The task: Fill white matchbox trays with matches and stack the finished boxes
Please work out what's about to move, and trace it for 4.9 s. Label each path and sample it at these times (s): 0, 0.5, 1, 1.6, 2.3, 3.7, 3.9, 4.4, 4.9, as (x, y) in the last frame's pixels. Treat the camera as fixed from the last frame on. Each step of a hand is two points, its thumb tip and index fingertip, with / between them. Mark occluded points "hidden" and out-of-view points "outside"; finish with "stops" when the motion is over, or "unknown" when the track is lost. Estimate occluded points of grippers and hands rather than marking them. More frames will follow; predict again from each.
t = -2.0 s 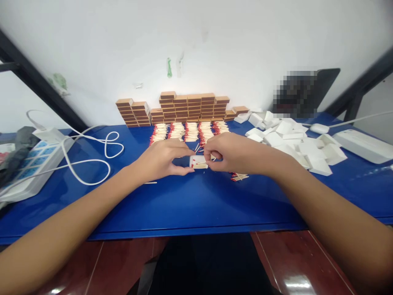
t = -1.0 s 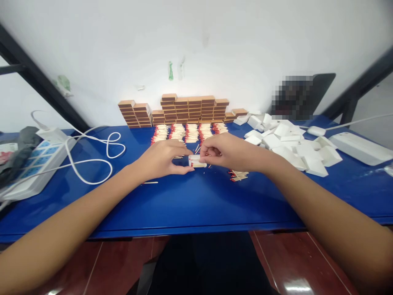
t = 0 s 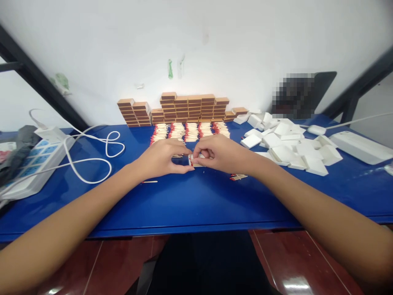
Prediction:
white matchbox tray: (197, 161) (197, 161) (192, 156) (192, 156) (198, 161) (197, 159) (186, 148) (177, 139) (174, 131)
red-tipped matchstick: (150, 182) (150, 182) (150, 182) (150, 182) (150, 182) (150, 182) (150, 182) (150, 186) (176, 163)
left hand: (194, 169)/(192, 161) (194, 168)/(192, 160) (189, 162)/(187, 155) (189, 163)/(187, 154) (194, 167)/(192, 159) (192, 165)/(190, 158) (184, 154)/(181, 147) (175, 144)/(170, 140) (171, 139)/(168, 132)
right hand: (194, 162)/(197, 162) (198, 157)/(202, 160) (218, 159)/(212, 160) (213, 160)/(218, 162) (202, 156)/(204, 158) (204, 157)/(209, 161) (192, 155)/(195, 158) (156, 183)/(161, 187) (181, 162)/(181, 163)

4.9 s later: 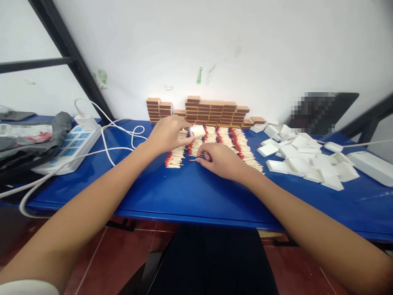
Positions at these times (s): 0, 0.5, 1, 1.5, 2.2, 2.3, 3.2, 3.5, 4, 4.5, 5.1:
white matchbox tray: (197, 131) (197, 132) (199, 135) (200, 139) (205, 142) (203, 140) (199, 137) (199, 137) (200, 138) stops
left hand: (195, 138)/(191, 131) (195, 139)/(191, 132) (198, 141)/(192, 134) (198, 144)/(193, 139) (205, 148)/(202, 143) (202, 145)/(198, 140) (196, 141)/(191, 138) (196, 140)/(192, 138) (196, 143)/(192, 140) stops
right hand: (200, 160)/(200, 161) (200, 159)/(200, 161) (201, 159)/(199, 161) (211, 141)/(211, 143) (210, 142)/(209, 142) (211, 140)/(210, 142) (201, 156)/(199, 158) (200, 156)/(198, 159) (201, 156)/(200, 160) (202, 156)/(203, 159) (200, 162)/(201, 164)

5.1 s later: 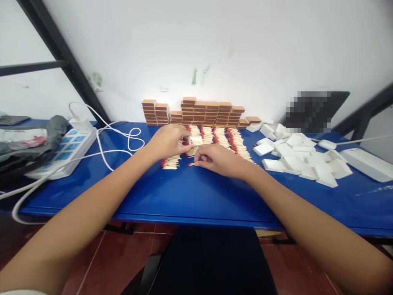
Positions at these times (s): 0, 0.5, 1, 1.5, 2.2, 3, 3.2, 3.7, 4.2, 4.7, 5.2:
small bunch of matches: (195, 164) (200, 150) (202, 146) hidden hidden hidden hidden hidden hidden hidden hidden
left hand: (193, 145)/(188, 142) (194, 147)/(190, 144) (201, 151)/(198, 148) (194, 145)/(192, 142) (193, 145)/(191, 142) (201, 150)/(197, 145) (201, 149)/(199, 144) (192, 140)/(189, 137) (193, 142)/(189, 138) (193, 143)/(189, 139) (200, 150)/(193, 147)
right hand: (197, 163)/(198, 165) (201, 151)/(204, 154) (206, 145)/(207, 148) (199, 153)/(199, 155) (199, 156)/(198, 160) (206, 141)/(207, 143) (206, 142)/(206, 146) (196, 157)/(196, 158) (197, 155)/(198, 158) (199, 157)/(200, 159) (206, 139)/(208, 143)

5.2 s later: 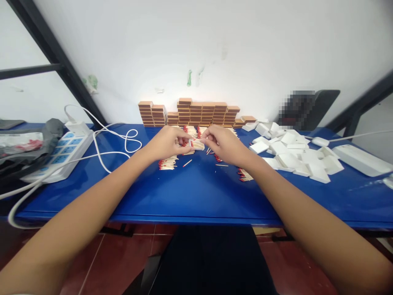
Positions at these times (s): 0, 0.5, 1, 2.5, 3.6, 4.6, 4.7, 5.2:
white matchbox tray: (197, 144) (199, 144) (193, 138) (193, 139) (197, 140) (192, 134) stops
left hand: (197, 150)/(190, 147) (197, 151)/(195, 143) (190, 144)/(186, 140) (189, 144)/(187, 141) (195, 145)/(193, 138) (190, 139)/(187, 136) stops
right hand: (202, 140)/(205, 143) (203, 141)/(205, 145) (192, 162)/(192, 164) (198, 145)/(199, 148) (204, 138)/(204, 140) (195, 156)/(194, 158) (195, 157)/(195, 158) (196, 159)/(196, 162)

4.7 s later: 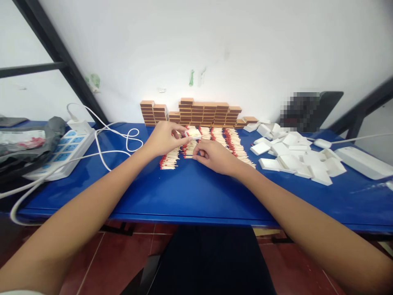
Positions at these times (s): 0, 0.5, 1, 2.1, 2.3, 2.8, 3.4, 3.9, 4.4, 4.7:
white matchbox tray: (193, 134) (194, 134) (194, 135) (195, 138) (195, 137) (201, 144) (201, 144) (194, 136) stops
small bunch of matches: (190, 157) (191, 159) (191, 159) (192, 163) (194, 158) (201, 143) hidden hidden hidden hidden
left hand: (192, 140)/(188, 136) (193, 140)/(188, 137) (192, 140)/(189, 137) (193, 144)/(187, 142) (193, 143)/(188, 140) (197, 149)/(198, 141) (199, 150)/(199, 143) (191, 141)/(188, 138) stops
right hand: (196, 157)/(196, 158) (197, 159)/(197, 162) (196, 159)/(196, 161) (198, 162)/(198, 165) (199, 157)/(200, 160) (207, 139)/(208, 141) (206, 141)/(207, 143) (196, 155)/(195, 156) (198, 156)/(197, 159) (196, 158)/(196, 161)

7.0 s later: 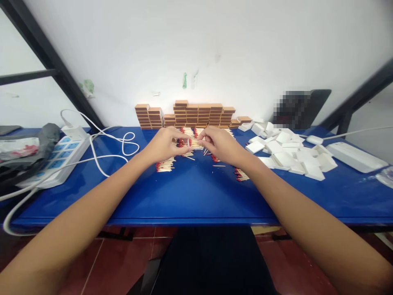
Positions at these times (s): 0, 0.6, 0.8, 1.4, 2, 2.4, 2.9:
white matchbox tray: (195, 143) (189, 137) stops
left hand: (194, 149)/(192, 144) (185, 141)/(183, 140) (186, 142)/(182, 142) stops
right hand: (199, 141)/(201, 144) (191, 157)/(189, 157) (192, 157)/(192, 158) (194, 158)/(195, 160) (195, 161)/(199, 163) (194, 160)/(196, 162) (195, 161)/(194, 163)

